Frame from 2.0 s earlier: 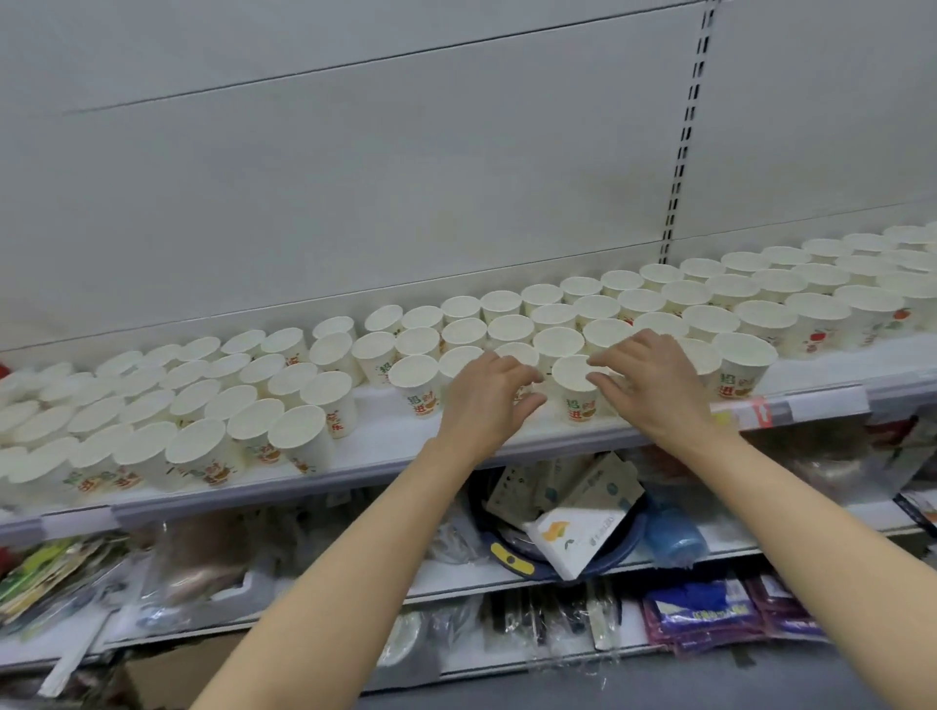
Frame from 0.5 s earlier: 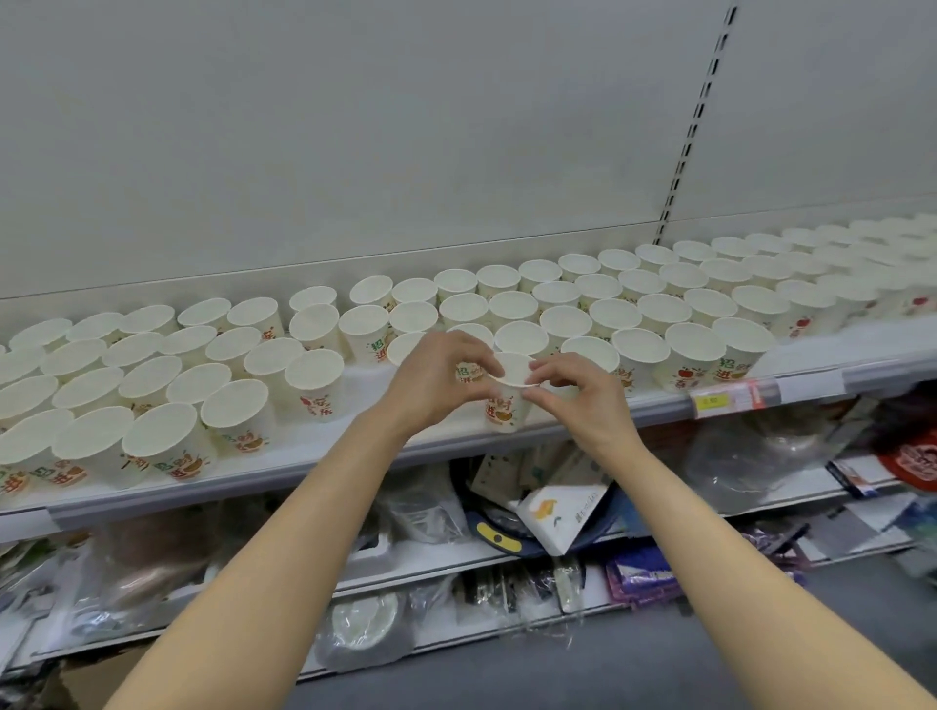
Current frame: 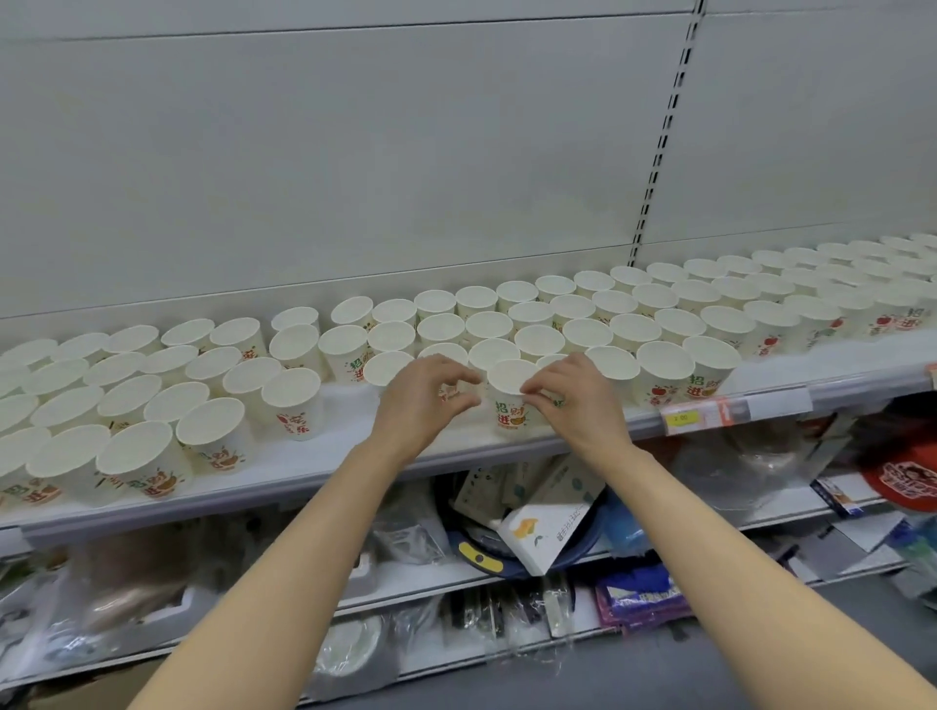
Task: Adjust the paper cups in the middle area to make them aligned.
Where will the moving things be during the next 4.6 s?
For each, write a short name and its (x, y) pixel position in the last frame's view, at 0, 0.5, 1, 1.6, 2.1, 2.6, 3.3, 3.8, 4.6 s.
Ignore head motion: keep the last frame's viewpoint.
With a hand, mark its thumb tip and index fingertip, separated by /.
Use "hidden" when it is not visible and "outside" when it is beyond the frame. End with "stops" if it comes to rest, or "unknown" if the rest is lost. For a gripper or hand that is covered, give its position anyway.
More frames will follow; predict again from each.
white printed paper cup: (511, 392) (517, 398) (517, 400) (510, 397) (506, 397) (506, 399) (547, 391) stops
white printed paper cup: (293, 400) (297, 408) (381, 425) (460, 404) (456, 402) (529, 393) stops
white printed paper cup: (214, 433) (214, 433) (214, 433) (214, 433) (214, 433) (214, 433) (197, 443) (167, 431) (189, 441)
left hand: (481, 395)/(481, 381) (281, 429)/(285, 414) (383, 430)/(381, 430) (472, 411)/(464, 409) (463, 413)/(459, 408) (421, 410)/(419, 394) (212, 449)/(205, 448) (184, 437)/(186, 434) (194, 454)/(194, 446)
right hand: (526, 398)/(528, 394) (539, 408)/(539, 404) (539, 409)/(539, 402) (532, 405)/(531, 400) (533, 401)/(532, 400) (491, 394)/(494, 385) (354, 446)/(361, 438) (349, 368)/(340, 360) (261, 401)/(262, 396)

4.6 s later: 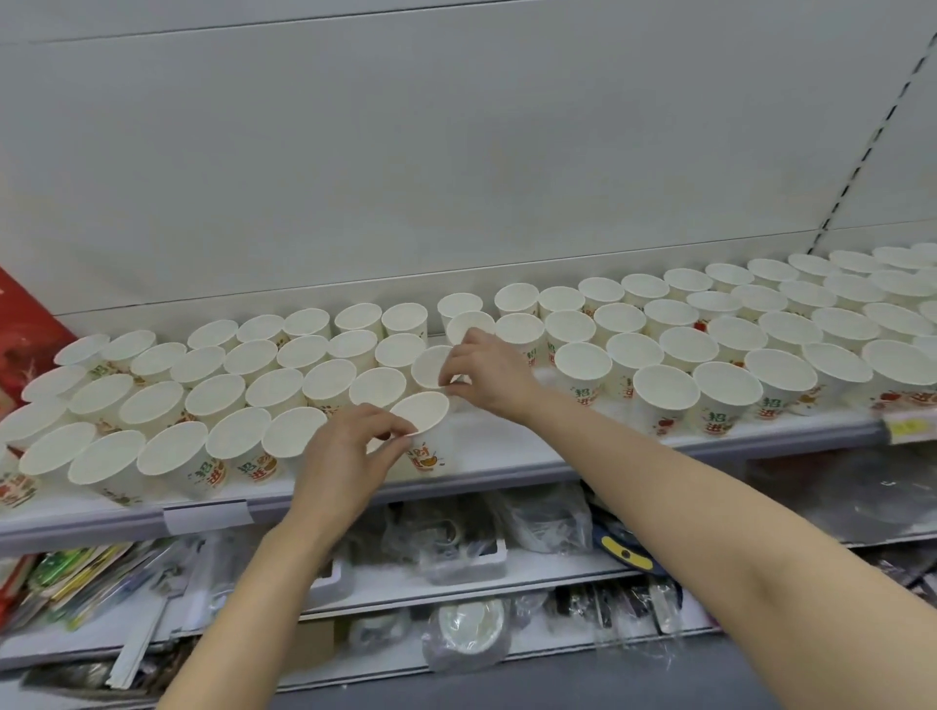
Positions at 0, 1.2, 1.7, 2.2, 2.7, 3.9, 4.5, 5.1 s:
white printed paper cup: (423, 430) (519, 389) (517, 384) (525, 379) (527, 375) hidden hidden (524, 371)
white printed paper cup: (435, 372) (599, 400) (599, 406) (596, 405) (587, 405) (612, 407) stops
white printed paper cup: (470, 328) (470, 328) (470, 328) (470, 328) (470, 328) (458, 354) (462, 351) (464, 337)
left hand: (411, 442)/(412, 434) (514, 376)/(513, 376) (502, 388)/(507, 378) (519, 379)/(521, 370) (519, 373)/(518, 371) (438, 312)/(444, 305) (457, 316)/(461, 305) (380, 322)/(391, 315)
right hand: (448, 389)/(447, 384) (612, 408)/(613, 405) (632, 406)/(622, 399) (609, 405)/(599, 394) (598, 412)/(592, 403) (478, 365)/(469, 347) (479, 361)/(475, 361) (426, 370)/(413, 363)

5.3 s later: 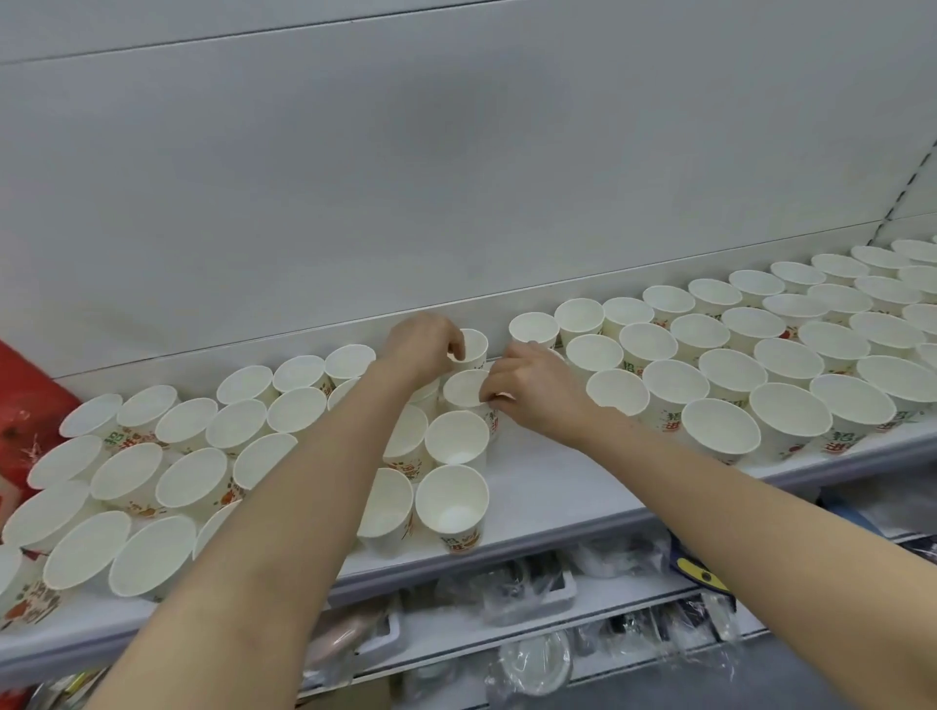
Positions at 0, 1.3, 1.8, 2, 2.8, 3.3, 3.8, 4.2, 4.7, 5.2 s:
white printed paper cup: (468, 394) (547, 415) (555, 404) stops
white printed paper cup: (457, 442) (457, 442) (465, 442) (478, 445) (682, 469) (679, 470) (681, 472) (684, 477) (672, 459) (672, 459)
white printed paper cup: (452, 507) (452, 507) (459, 506) (464, 505) (574, 472) (569, 467) (581, 460) (585, 462) (602, 452) (602, 452)
left hand: (458, 359)/(462, 352) (467, 447)/(460, 441) (459, 531)/(450, 526) (466, 531)/(456, 529) (567, 476)/(565, 478) (587, 488)/(582, 457) (595, 471)/(587, 459) (597, 474)/(589, 467) (464, 445)/(462, 437) (339, 407)/(345, 404)
right hand: (497, 401)/(493, 403) (561, 432)/(558, 421) (484, 464)/(480, 462) (497, 462)/(495, 463) (712, 455)/(708, 463) (695, 469)/(678, 450) (680, 460)/(676, 459) (674, 462)/(666, 459) (620, 465)/(616, 450) (449, 420)/(439, 413)

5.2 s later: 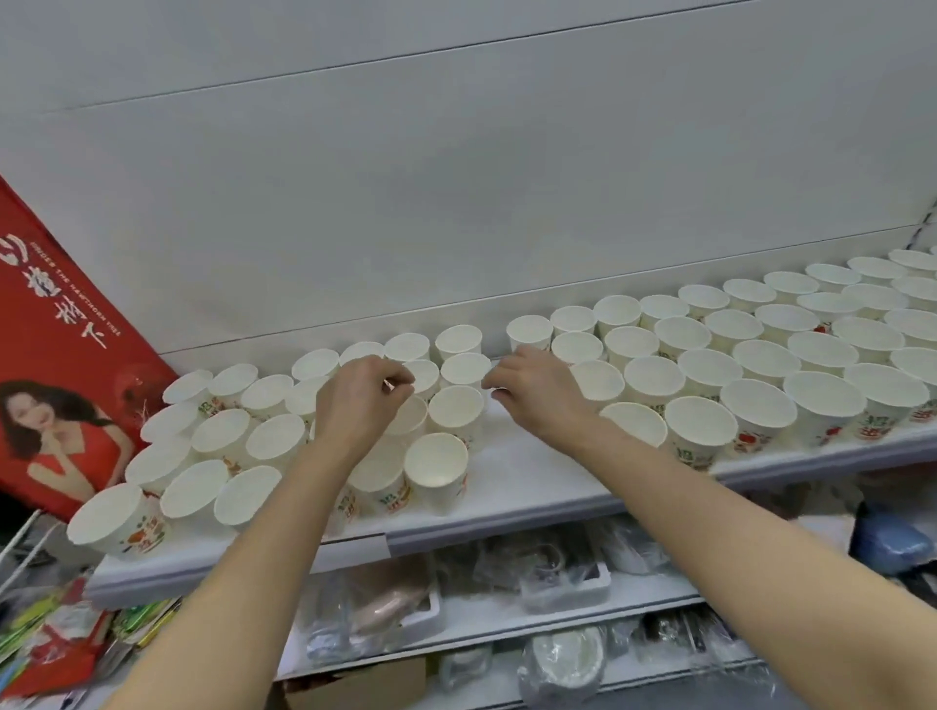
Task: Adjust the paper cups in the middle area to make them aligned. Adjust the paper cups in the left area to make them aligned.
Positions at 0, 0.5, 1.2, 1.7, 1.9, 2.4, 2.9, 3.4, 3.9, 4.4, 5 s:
white printed paper cup: (458, 344) (458, 344) (479, 352) stops
white printed paper cup: (466, 372) (472, 376) (532, 372) (527, 375) (527, 375) (535, 369) stops
white printed paper cup: (455, 413) (455, 413) (455, 413) (455, 413) (455, 413) (461, 411) (481, 377) stops
white printed paper cup: (436, 470) (436, 470) (436, 470) (436, 470) (436, 470) (436, 470) (436, 470) (436, 470) (443, 479) (537, 436) (563, 427)
white printed paper cup: (419, 379) (419, 379) (419, 379) (419, 379) (419, 379) (419, 379) (429, 388) (438, 377) (445, 385) (473, 420) (494, 429)
left hand: (406, 383)/(411, 382) (434, 355)/(439, 353) (468, 352)/(475, 353) (454, 363)/(456, 358) (429, 373)/(435, 371) (403, 382)/(409, 380) (433, 394)/(427, 395) (422, 365)/(431, 367) (431, 373)/(435, 372) (457, 408)/(459, 408) (491, 440)/(488, 427)
right hand: (503, 400)/(494, 392) (495, 387)/(491, 388) (565, 380)/(557, 382) (536, 376)/(529, 370) (527, 381)/(518, 371) (480, 418)/(480, 419) (490, 376)/(486, 384) (493, 372)/(487, 361) (457, 502)/(457, 490) (542, 431)/(545, 438) (574, 429)/(559, 407)

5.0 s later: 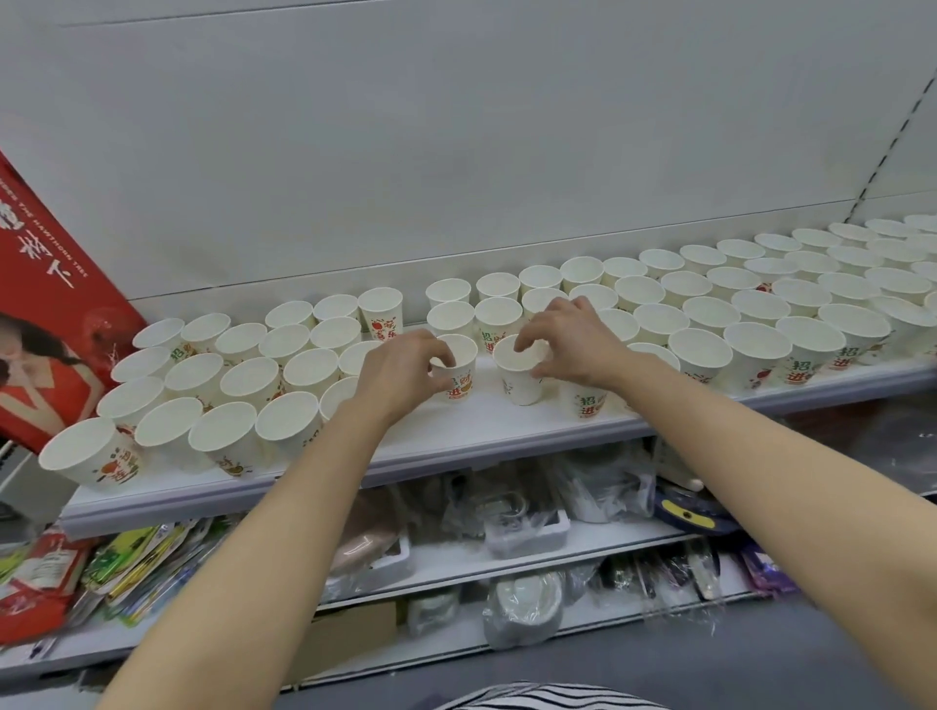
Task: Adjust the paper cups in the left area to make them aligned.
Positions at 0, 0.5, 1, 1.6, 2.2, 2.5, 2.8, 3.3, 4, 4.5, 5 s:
white printed paper cup: (520, 367) (514, 358) (515, 353) (512, 350) (510, 346) (510, 346) (510, 346) (510, 346) (510, 346) hidden hidden
white printed paper cup: hidden hidden hidden (358, 423) (466, 407) (507, 385) (533, 387) (528, 386) (521, 390) (512, 394) hidden
white printed paper cup: (370, 363) (370, 363) (370, 363) (370, 363) (370, 363) (370, 365) (384, 384) (471, 394) (469, 392) (460, 395) (460, 395)
left hand: (454, 378)/(451, 366) (466, 365)/(460, 357) (459, 352)/(457, 354) (381, 388)/(369, 382) (471, 413)/(463, 406) (371, 375)/(375, 355) (371, 386)/(384, 390) (470, 414)/(472, 389) (481, 407)/(475, 390) (335, 344)/(338, 345) (331, 329)/(339, 335)
right hand: (530, 369)/(517, 349) (524, 365)/(505, 345) (528, 345)/(525, 350) (487, 368)/(488, 363) (482, 410)/(484, 404) (527, 387)/(526, 384) (549, 383)/(546, 382) (554, 391)/(548, 389) (535, 400)/(532, 388) (469, 345)/(469, 347) (405, 306)/(405, 301)

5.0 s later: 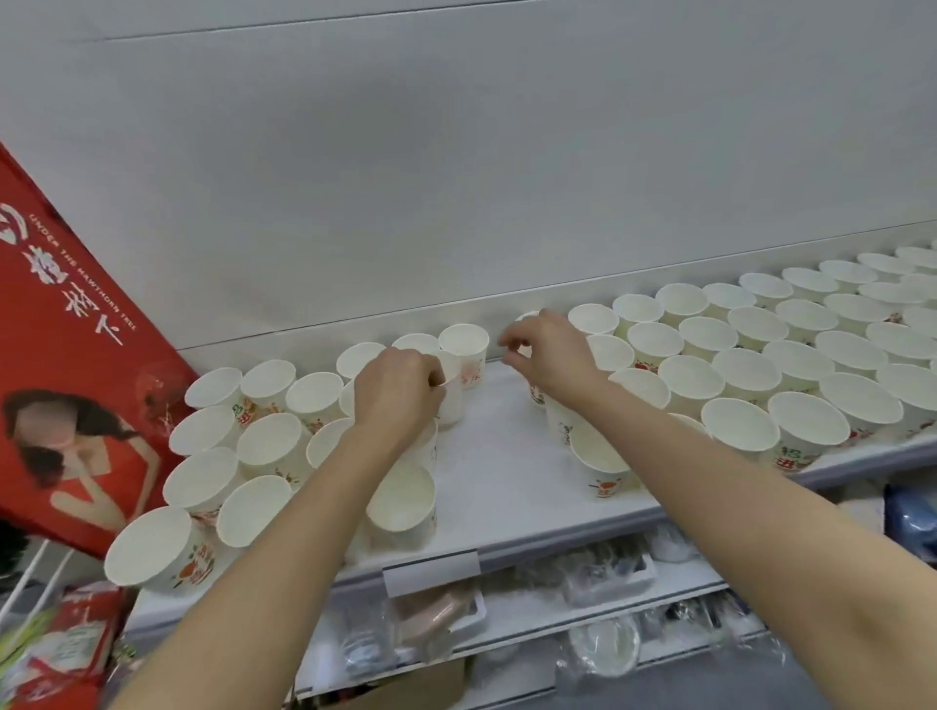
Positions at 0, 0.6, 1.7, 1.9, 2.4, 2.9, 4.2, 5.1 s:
white printed paper cup: (464, 353) (475, 351) (482, 347) (483, 346) (483, 346) (483, 346) (483, 346) hidden
white printed paper cup: (442, 381) (416, 368) (499, 385) (497, 378) (494, 398) (495, 381) (495, 381) hidden
white printed paper cup: (410, 440) (410, 440) (410, 440) (410, 440) (413, 439) (474, 434) (511, 423) (532, 460)
white printed paper cup: (416, 347) (416, 347) (416, 347) (416, 347) (416, 347) (416, 347) (419, 368) (519, 402)
left hand: (425, 383)/(433, 389) (405, 369)/(406, 372) (487, 348)/(487, 342) (414, 396)/(421, 391) (383, 447)/(402, 438) (480, 418)/(481, 411) (421, 364)/(426, 345) (502, 407)/(497, 406)
right hand: (505, 352)/(503, 346) (497, 347)/(492, 351) (483, 392)/(508, 375) (500, 397)/(521, 386) (516, 397)/(505, 390) (491, 419)/(484, 401) (535, 431)/(530, 432) (538, 392)/(534, 353)

